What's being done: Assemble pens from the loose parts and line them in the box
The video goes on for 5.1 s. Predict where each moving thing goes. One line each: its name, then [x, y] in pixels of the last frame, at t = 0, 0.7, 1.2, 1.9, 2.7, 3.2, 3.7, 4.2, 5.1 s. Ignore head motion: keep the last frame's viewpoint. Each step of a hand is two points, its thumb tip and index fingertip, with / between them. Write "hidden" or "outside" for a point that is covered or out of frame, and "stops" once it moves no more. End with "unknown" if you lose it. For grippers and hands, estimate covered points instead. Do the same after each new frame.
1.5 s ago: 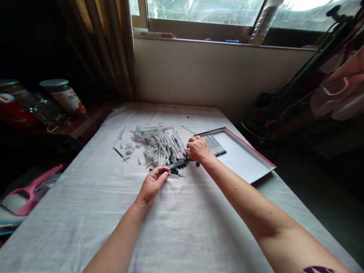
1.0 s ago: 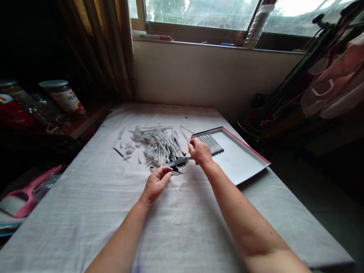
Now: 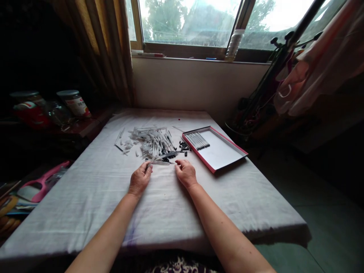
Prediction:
translucent pen barrel: [151, 164] [154, 168] [158, 166] [168, 165] [161, 160] [162, 162] [167, 161] [169, 161] [170, 165]
thin black ink refill: [168, 162] [168, 164] [180, 152] [186, 154] hidden hidden hidden hidden hidden
small black end plug: hidden hidden hidden [183, 149] [185, 154] [184, 153] [178, 154] [176, 154] [177, 161]
left hand: [151, 167]/[152, 164] [159, 172]/[160, 169] [163, 169]/[165, 166] [167, 167]/[171, 162] [160, 164]/[163, 157] [161, 166]/[166, 158] [164, 166]/[167, 161] [164, 167]/[168, 162] [165, 168]/[170, 165]
right hand: [177, 166]/[174, 163] [178, 167]/[175, 164] [183, 158]/[182, 159] [174, 159]/[174, 159] [188, 156]/[187, 154] [186, 155]/[184, 153] [179, 154]/[178, 156] [177, 156]/[176, 158] [178, 160]/[181, 170]

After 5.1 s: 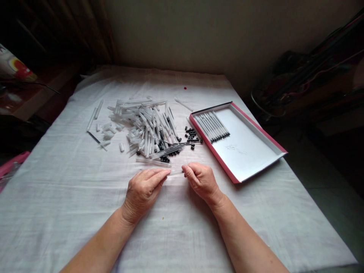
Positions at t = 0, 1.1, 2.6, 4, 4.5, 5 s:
translucent pen barrel: [172, 173] [170, 170] [174, 169] [173, 161] stops
small black end plug: [184, 171] [182, 169] [191, 167] hidden hidden hidden
left hand: [164, 178]/[171, 172] [163, 177]/[169, 170] [160, 173]/[159, 173] [126, 128]/[126, 124] [135, 150]/[133, 138] [131, 161]/[131, 160]
right hand: [184, 166]/[188, 180] [184, 170]/[181, 167] [195, 161]/[193, 174] [187, 162]/[182, 162] stops

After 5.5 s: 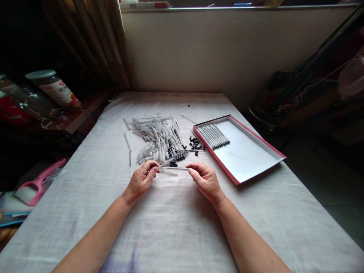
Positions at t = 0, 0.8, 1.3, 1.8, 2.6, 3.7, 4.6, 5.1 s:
translucent pen barrel: [177, 168] [178, 174] [174, 175] [204, 139] [220, 133] stops
translucent pen cap: [156, 168] [164, 173] [168, 175] [198, 134] [216, 127] hidden hidden hidden
translucent pen barrel: hidden hidden hidden hidden hidden hidden [162, 156] [179, 167]
thin black ink refill: hidden hidden hidden hidden hidden [175, 151] [203, 159] [205, 158]
left hand: [156, 168]/[158, 167] [170, 175]/[169, 173] [171, 175]/[170, 174] [163, 165]/[163, 159] [158, 165]/[162, 162] [158, 164]/[162, 162] [159, 158]/[167, 155] [180, 169]/[182, 165]
right hand: [189, 169]/[185, 168] [187, 178]/[183, 178] [182, 178]/[178, 177] [212, 146]/[209, 145] [223, 131]/[220, 130] [173, 149]/[174, 149] [200, 158]/[201, 158] [204, 157]/[205, 158]

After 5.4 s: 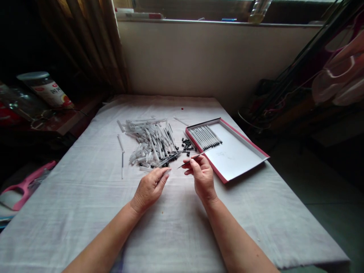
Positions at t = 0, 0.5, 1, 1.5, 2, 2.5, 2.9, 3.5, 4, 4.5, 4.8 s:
thin black ink refill: [191, 161] [186, 162] [168, 175] hidden hidden hidden hidden hidden hidden hidden hidden
small black end plug: hidden hidden hidden hidden [177, 156] [178, 171] stops
left hand: [167, 176]/[171, 171] [168, 179]/[169, 172] [165, 177]/[167, 175] [158, 173]/[162, 168] [162, 176]/[166, 171] [163, 177]/[167, 172] stops
right hand: [191, 159]/[193, 160] [183, 163]/[184, 164] [168, 178]/[168, 175] [181, 162]/[177, 160] [177, 158]/[176, 157] [178, 172]/[179, 171] [179, 174]/[177, 173] [179, 175]/[177, 173] [179, 176]/[178, 173] [181, 175]/[180, 177] [180, 176]/[179, 176]

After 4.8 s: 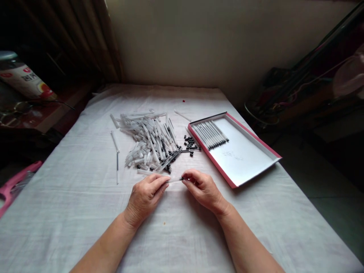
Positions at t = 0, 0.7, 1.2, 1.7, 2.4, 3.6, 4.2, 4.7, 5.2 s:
translucent pen barrel: [172, 180] [172, 181] [172, 178] [172, 179] [181, 173] [175, 181] [173, 181] [222, 127] [220, 127]
translucent pen cap: hidden hidden hidden [144, 158] [153, 165] [162, 175] [163, 177] [212, 120] [214, 122]
left hand: [167, 185]/[171, 179] [167, 184]/[170, 178] [166, 181]/[164, 181] [151, 156]/[146, 157] [154, 162]/[153, 155] [169, 175]/[167, 173] [170, 176]/[168, 175] [155, 164]/[157, 162] [155, 164]/[157, 162]
right hand: [185, 181]/[184, 180] [184, 180]/[183, 184] [185, 178]/[182, 173] [185, 179]/[181, 178] [190, 175]/[186, 174] [184, 185]/[178, 185] [182, 185]/[175, 185] [224, 134]/[221, 135] [223, 130]/[223, 129]

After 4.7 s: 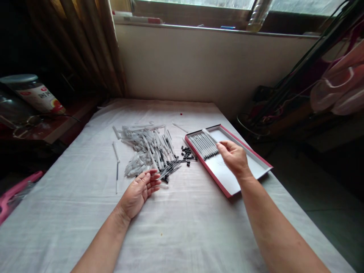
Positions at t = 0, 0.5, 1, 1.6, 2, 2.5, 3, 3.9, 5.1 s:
translucent pen barrel: hidden hidden hidden hidden hidden [174, 152] [166, 153] [158, 178] [144, 171]
thin black ink refill: hidden hidden hidden hidden hidden hidden hidden [174, 155] [181, 149]
left hand: [153, 173]/[155, 172] [153, 173]/[155, 171] [152, 175]/[155, 172] [152, 175]/[155, 172] [151, 174]/[155, 171] [151, 174]/[155, 171] [151, 177]/[149, 172] [154, 177]/[153, 173] [142, 174]/[145, 167]
right hand: [216, 145]/[214, 145] [218, 140]/[217, 140] [217, 141]/[215, 137] [215, 141]/[212, 138] [213, 138]/[212, 134] [173, 152]/[177, 152] [177, 157]/[177, 157] [173, 154]/[176, 155] [188, 163]/[187, 161]

